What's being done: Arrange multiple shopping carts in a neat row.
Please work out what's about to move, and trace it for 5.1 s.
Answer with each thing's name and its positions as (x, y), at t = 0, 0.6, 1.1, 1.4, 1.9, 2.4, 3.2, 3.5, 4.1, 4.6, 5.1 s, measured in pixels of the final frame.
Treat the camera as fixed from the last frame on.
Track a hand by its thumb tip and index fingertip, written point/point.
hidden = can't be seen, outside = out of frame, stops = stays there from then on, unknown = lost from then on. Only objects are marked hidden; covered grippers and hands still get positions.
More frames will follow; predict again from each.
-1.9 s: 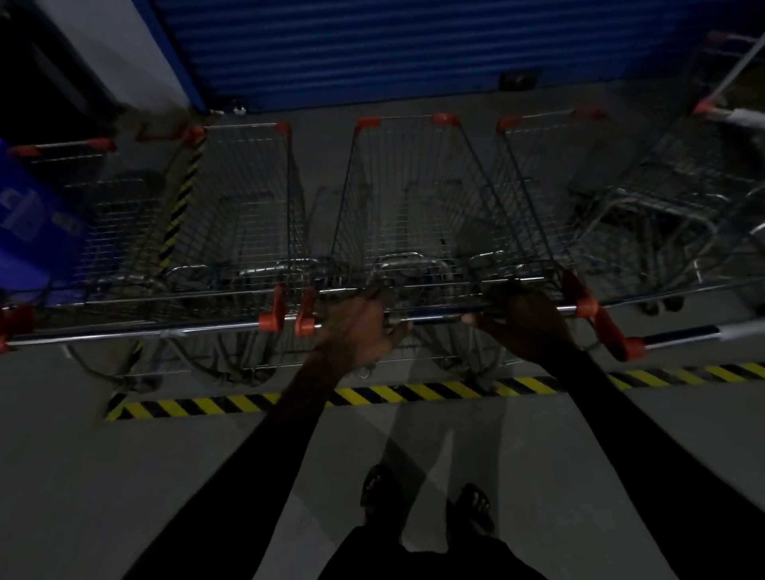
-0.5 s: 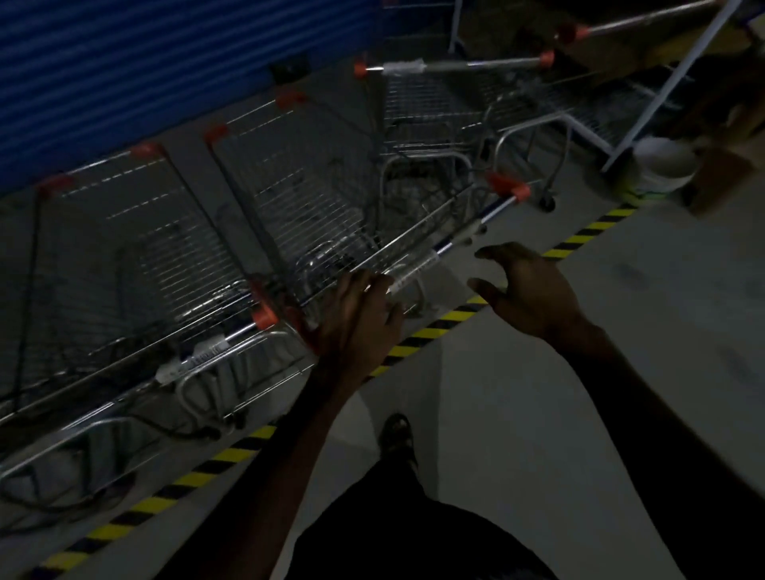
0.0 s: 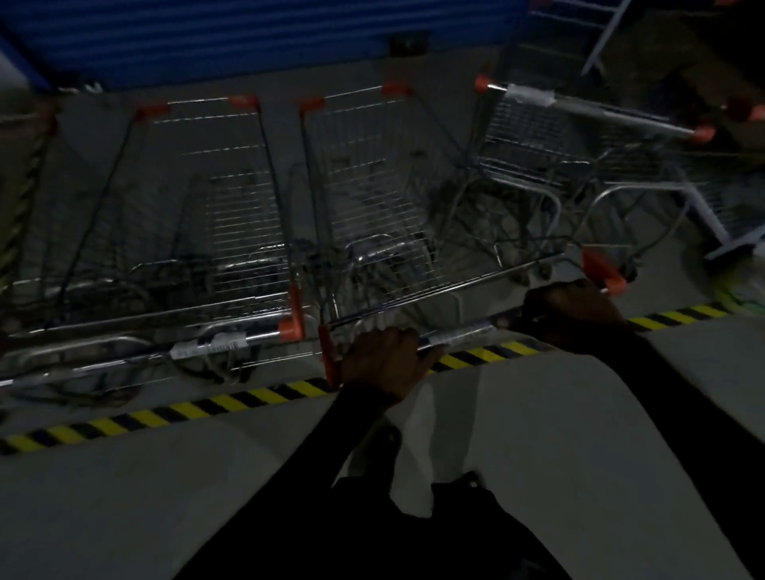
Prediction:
wire shopping cart with two red front corners: (400, 227) (416, 216) (416, 201) (403, 201) (405, 203) (414, 204) (412, 204) (393, 202) stops
wire shopping cart with red front-left corner: (568, 132) (568, 132) (568, 132) (568, 132) (568, 132) (568, 132) (568, 132) (568, 132) (568, 132) (568, 132) (564, 91)
left hand: (440, 345)/(401, 357) (478, 328)/(431, 342) (442, 309)/(385, 316) (424, 306)/(378, 312) (433, 314)/(377, 326) (447, 318)/(386, 331) (484, 301)/(444, 298) (563, 308)/(545, 310) (732, 257)/(719, 258) (639, 125)/(611, 133) (565, 92)/(535, 103)
right hand: (500, 315)/(536, 323) (527, 311)/(544, 299) (497, 304)/(524, 301) (483, 301)/(518, 299) (493, 310)/(532, 306) (503, 305)/(543, 309) (536, 290)/(542, 297) (640, 324)/(644, 319) outside (704, 135)/(699, 126) (635, 110)/(634, 133)

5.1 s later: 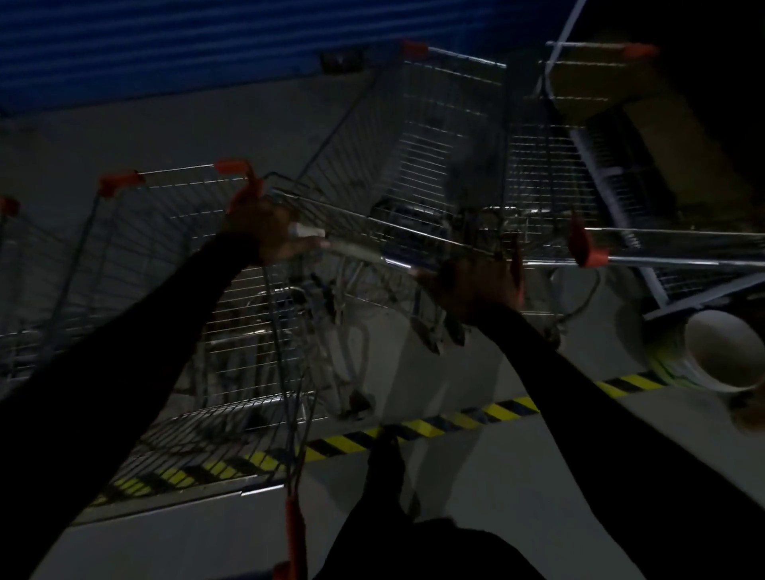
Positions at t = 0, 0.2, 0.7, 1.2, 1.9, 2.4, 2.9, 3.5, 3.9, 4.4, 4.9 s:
wire shopping cart with red front-left corner: (412, 179) (421, 170) (422, 166) (447, 218) (466, 281) (462, 303) (456, 294) (449, 297) (431, 288) stops
left hand: (326, 238)/(320, 230) (352, 241)/(337, 230) (405, 261)/(377, 250) (456, 348)/(431, 332) (490, 467)/(430, 494) (508, 543)/(433, 569) (506, 533)/(449, 559) (522, 534)/(450, 510) (700, 542)/(658, 507) outside outside
right hand: (414, 268)/(442, 277) (433, 265)/(474, 281) (485, 264)/(496, 253) (556, 344)/(557, 326) (614, 465)/(626, 438) (612, 510)/(629, 476) (610, 499)/(645, 473) (635, 511)/(651, 488) outside outside outside

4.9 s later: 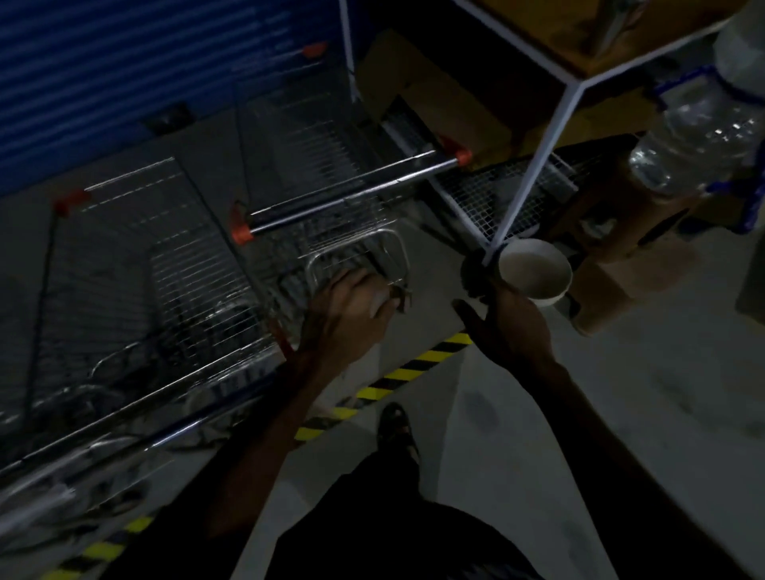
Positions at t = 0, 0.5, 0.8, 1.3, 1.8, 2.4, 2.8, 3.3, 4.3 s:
wire shopping cart with red front-right corner: (323, 161) (320, 155) (312, 150) (348, 166) (401, 213) (439, 278) (436, 272) (407, 223) (360, 203)
left hand: (388, 298)/(380, 292) (329, 203)/(312, 203) (331, 189)/(305, 238) (402, 213)/(370, 245) (468, 310)/(416, 348) (517, 461)/(454, 478) (550, 445)/(470, 467) (502, 343)/(442, 386) (429, 302)/(378, 343)
right hand: (453, 301)/(468, 285) (401, 186)/(408, 167) (393, 179)/(405, 176) (459, 181)/(463, 179) (540, 277)/(546, 269) (625, 432)/(634, 399) (617, 397)/(623, 371) (550, 314)/(549, 294) (480, 275)/(474, 250)

